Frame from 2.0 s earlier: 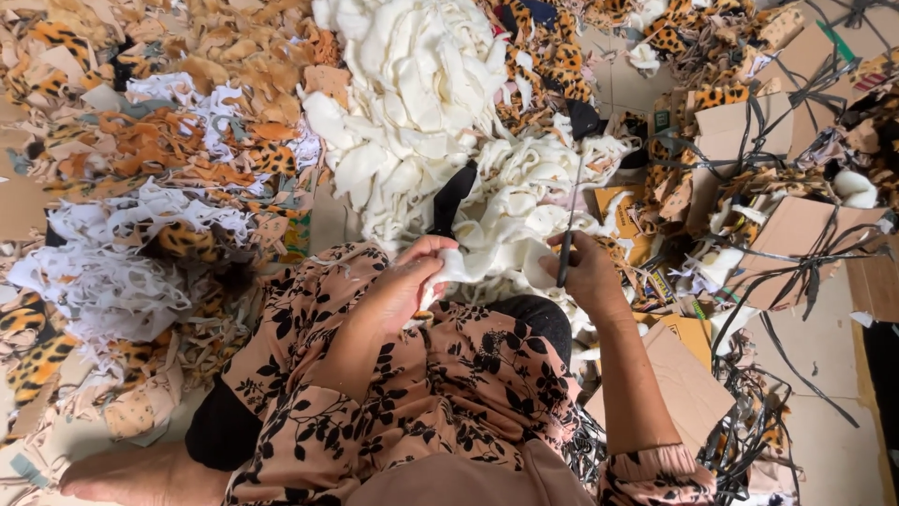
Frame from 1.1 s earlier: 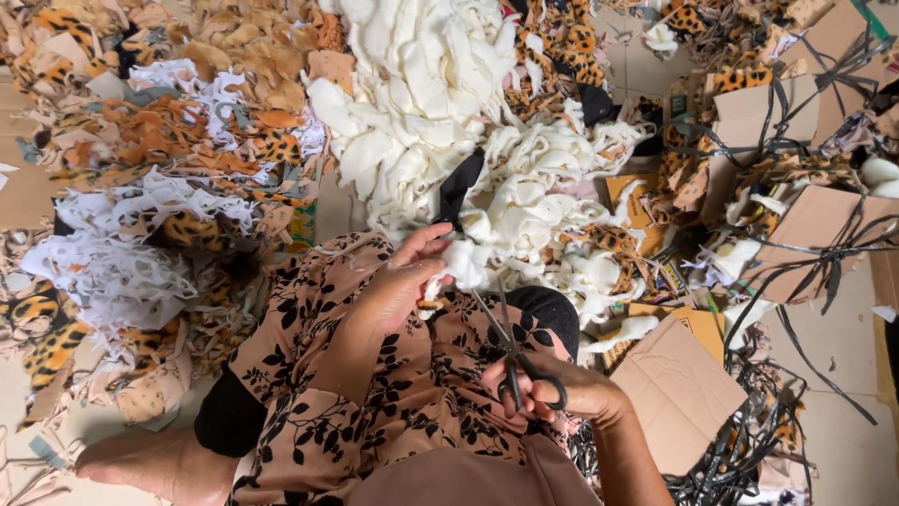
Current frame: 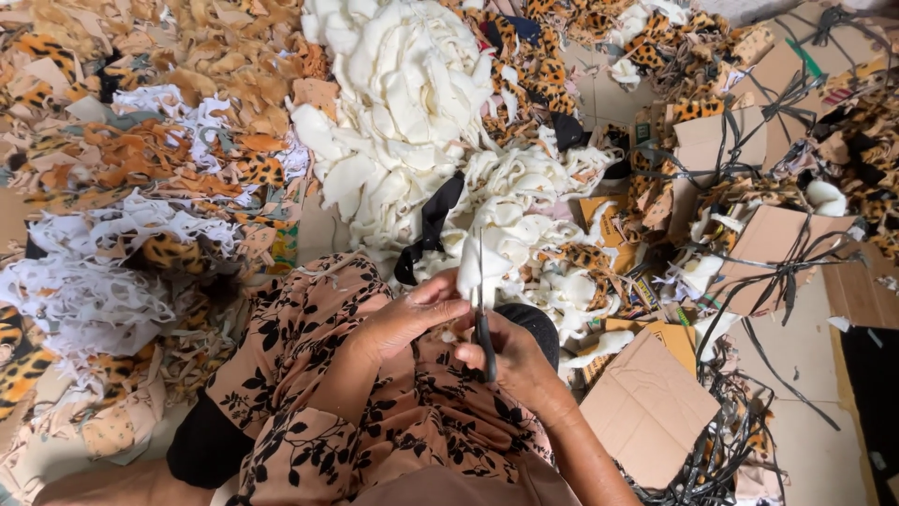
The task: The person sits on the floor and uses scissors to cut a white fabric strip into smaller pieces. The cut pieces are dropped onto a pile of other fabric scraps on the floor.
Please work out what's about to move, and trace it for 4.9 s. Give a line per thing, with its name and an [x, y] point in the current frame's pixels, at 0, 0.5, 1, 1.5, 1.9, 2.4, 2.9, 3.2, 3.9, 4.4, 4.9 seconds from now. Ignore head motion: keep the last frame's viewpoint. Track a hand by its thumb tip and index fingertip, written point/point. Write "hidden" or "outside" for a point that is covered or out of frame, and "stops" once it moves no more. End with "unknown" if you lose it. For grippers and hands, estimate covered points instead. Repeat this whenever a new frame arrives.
black-handled scissors: [482, 316] [481, 318] [477, 295] [483, 294] [486, 283] [495, 289] [479, 297] [472, 303] [478, 295] [489, 289] [494, 301]
white fabric piece: [476, 270] [468, 277] [467, 269] [472, 273] [474, 271] [481, 270] [469, 272] [455, 267] [447, 256] [456, 257] [464, 272]
left hand: [471, 308]/[475, 268] [473, 295]/[483, 262] [476, 291]/[477, 266] [472, 291]/[476, 277] [471, 287]/[472, 295] [457, 303]/[462, 263] [463, 293]/[462, 318] [463, 277]/[471, 298] [464, 271]/[478, 277] [474, 283]/[481, 269] [473, 294]/[477, 279]
right hand: [451, 354]/[451, 335] [467, 354]/[451, 344] [456, 319]/[458, 337] [471, 309]/[460, 326] [478, 285]/[469, 312] [462, 305]/[469, 316] [472, 300]/[463, 324] [505, 313]/[446, 333] [458, 312]/[458, 329] [475, 306]/[475, 328] [496, 305]/[482, 328]

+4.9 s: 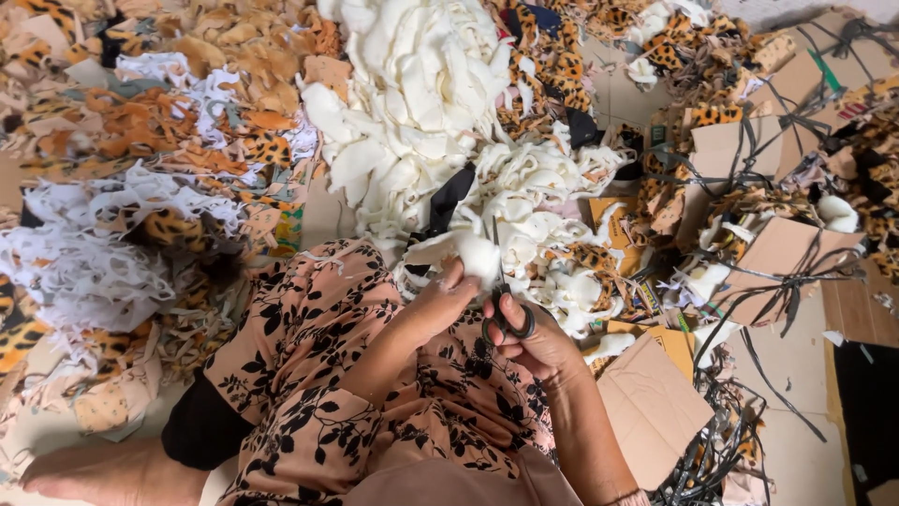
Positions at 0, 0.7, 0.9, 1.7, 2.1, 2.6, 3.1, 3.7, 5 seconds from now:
black-handled scissors: [500, 287] [503, 283] [509, 276] [613, 69] [507, 248] [457, 288] [472, 307] [461, 304] [485, 303]
white fabric piece: [471, 256] [468, 261] [470, 261] [515, 61] hidden hidden hidden hidden hidden
left hand: [478, 278]/[482, 264] [480, 281]/[480, 271] [481, 285]/[475, 266] [424, 300]/[434, 292] [438, 291]/[448, 287] [462, 272]/[448, 271] [481, 300]/[479, 292] [466, 300]/[464, 296] [450, 275]/[442, 269]
right hand: [504, 291]/[486, 314] [536, 279]/[478, 306] [520, 265]/[494, 290] [561, 76]/[583, 54] [515, 276]/[518, 261] [459, 324]/[470, 297] [446, 342]/[463, 292] [446, 347]/[448, 310] [441, 320]/[460, 308]

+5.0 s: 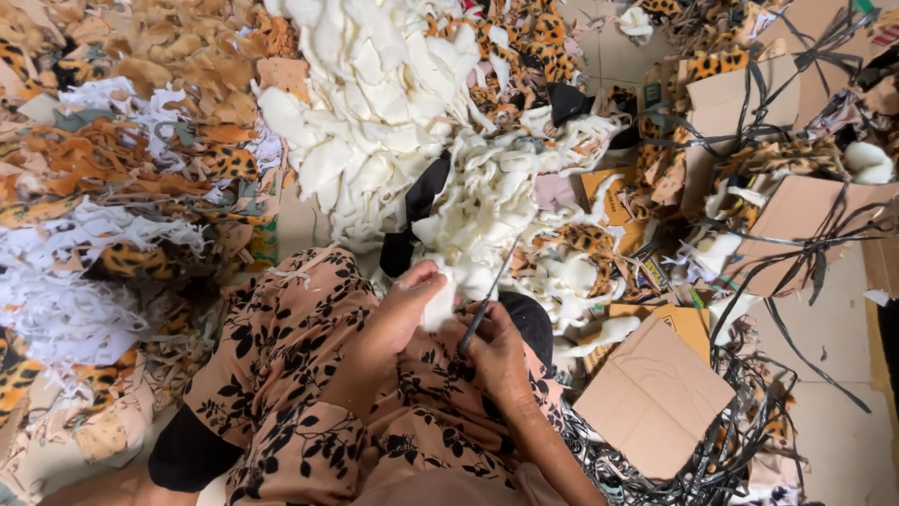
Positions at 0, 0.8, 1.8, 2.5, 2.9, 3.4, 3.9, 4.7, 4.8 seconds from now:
black-handled scissors: [486, 302] [486, 228] [583, 197] [455, 307] [458, 316] [440, 307] [452, 323] [453, 293] [453, 296]
white fabric piece: [437, 298] [426, 317] [409, 305] [388, 314] [384, 313] [390, 321] [415, 313] [408, 305] [410, 307]
ragged white fabric strip: [485, 225] [459, 294] [486, 245] [497, 230] [489, 221] stops
left hand: [447, 277]/[441, 270] [437, 306]/[440, 257] [401, 290]/[423, 260] [409, 290]/[398, 278] [404, 291]/[401, 285] [399, 299]/[394, 292] [424, 285]/[419, 277] [417, 273]/[415, 266] [420, 276]/[418, 269]
right hand: [441, 324]/[461, 309] [471, 276]/[483, 242] [551, 192]/[563, 193] [450, 323]/[442, 333] [467, 341]/[473, 354] [441, 331]/[456, 341] [442, 358]/[443, 352] [457, 315]/[452, 324] [453, 325]/[451, 328]

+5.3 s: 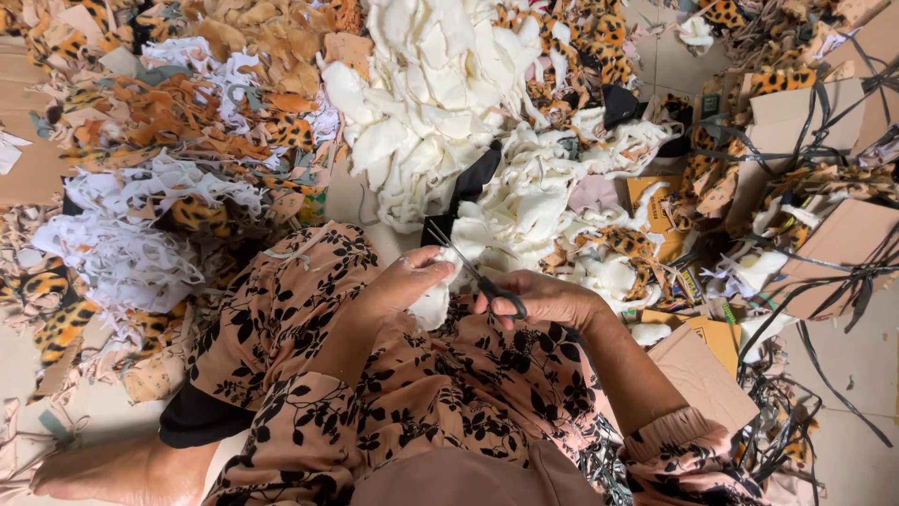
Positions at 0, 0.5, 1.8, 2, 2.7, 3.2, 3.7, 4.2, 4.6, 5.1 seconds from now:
black-handled scissors: [480, 281] [481, 280] [495, 240] [473, 253] [455, 245] [546, 59] [454, 284] [457, 302] [504, 261] [455, 348]
white fabric piece: [433, 297] [435, 302] [433, 295] [447, 308] [439, 301] [497, 79] hidden hidden hidden hidden
ragged white fabric strip: [520, 218] [526, 219] [502, 243] [502, 243] [502, 243] [502, 243] [502, 243] [502, 243] [502, 243] [483, 278]
left hand: [446, 265]/[441, 254] [446, 274]/[447, 265] [450, 275]/[449, 261] [437, 267]/[423, 256] [439, 286]/[436, 262] [422, 277]/[431, 262] [455, 286]/[460, 274] [460, 309]/[462, 308] [436, 300]/[440, 289] [442, 319]/[460, 296]
right hand: [480, 308]/[477, 313] [479, 308]/[479, 311] [466, 272]/[471, 256] [444, 278]/[460, 263] [460, 285]/[457, 264] [501, 75]/[537, 34] [458, 334]/[469, 303] [450, 364]/[466, 333] [496, 284]/[509, 267] [430, 366]/[442, 359]

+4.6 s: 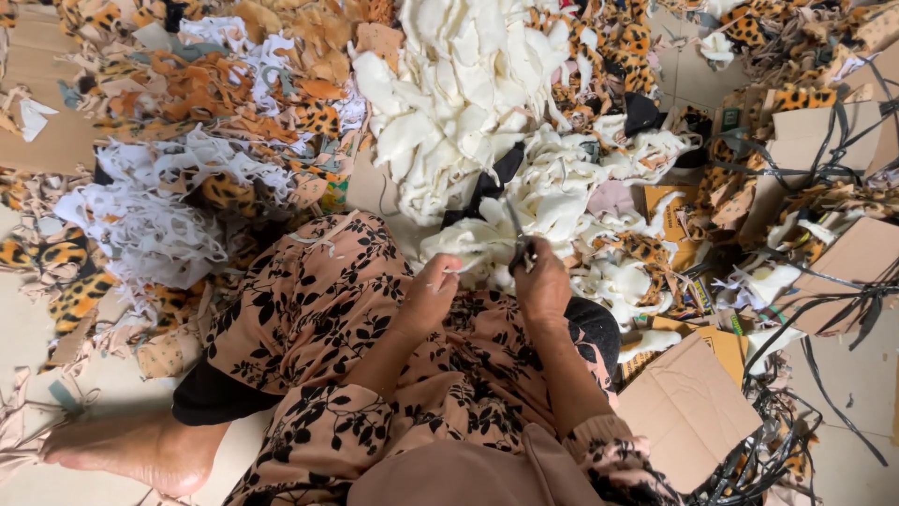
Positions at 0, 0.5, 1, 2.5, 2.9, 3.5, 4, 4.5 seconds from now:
black-handled scissors: [521, 242] [471, 320] [488, 322] [489, 317] [480, 293] [487, 258] [508, 250] [450, 310]
white fabric piece: hidden [456, 257] [460, 278] [444, 309] [454, 302] [450, 304] [428, 264] [392, 279]
left hand: [454, 274]/[459, 265] [459, 294]/[475, 274] [465, 261]/[466, 255] [452, 279]/[458, 268] [469, 278]/[470, 257] [454, 283]/[458, 274] [414, 255]/[423, 254] [382, 251]/[393, 247]
right hand: [512, 263]/[525, 247] [446, 336]/[458, 329] [464, 328]/[470, 318] [487, 334]/[471, 342] [469, 320]/[462, 325] [499, 266]/[468, 283] [495, 255]/[483, 258] [483, 314]/[452, 348]

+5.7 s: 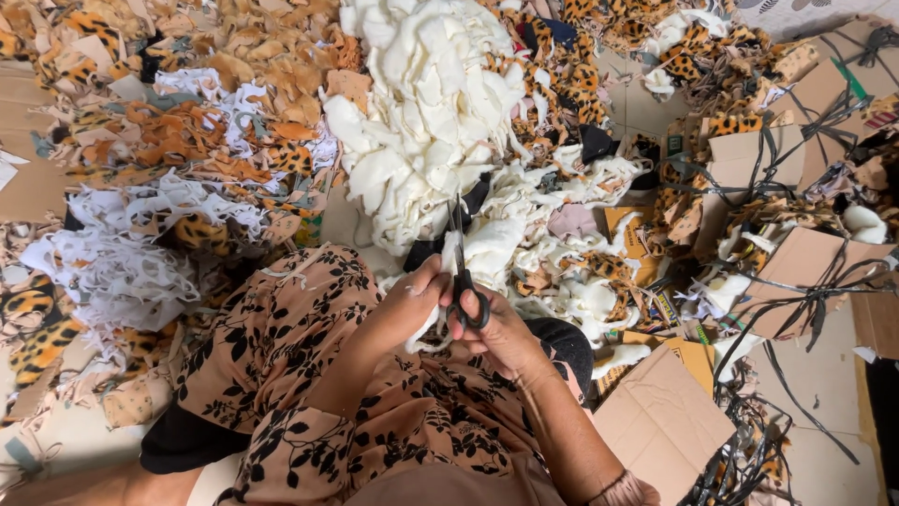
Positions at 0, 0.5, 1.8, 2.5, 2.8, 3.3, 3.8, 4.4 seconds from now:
black-handled scissors: [462, 274] [456, 261] [493, 206] [547, 248] [529, 220] [463, 133] [473, 198] [526, 314]
white fabric piece: [449, 260] [448, 252] [437, 286] [472, 282] [459, 291] hidden hidden hidden
ragged white fabric strip: [494, 242] [494, 242] [494, 242] [494, 242] [494, 242] [494, 242] [494, 242] [467, 288]
left hand: [439, 278]/[447, 273] [445, 267]/[449, 266] [412, 267]/[427, 254] [453, 294]/[458, 286] [441, 306]/[440, 289] [424, 275]/[432, 271] [464, 225]/[450, 193] [450, 277]/[435, 269]
right hand: [460, 288]/[448, 306] [457, 265]/[440, 305] [469, 227]/[481, 201] [509, 255]/[526, 250] [505, 241]/[524, 231] [468, 142]/[476, 136] [469, 233]/[469, 221] [498, 331]/[497, 328]

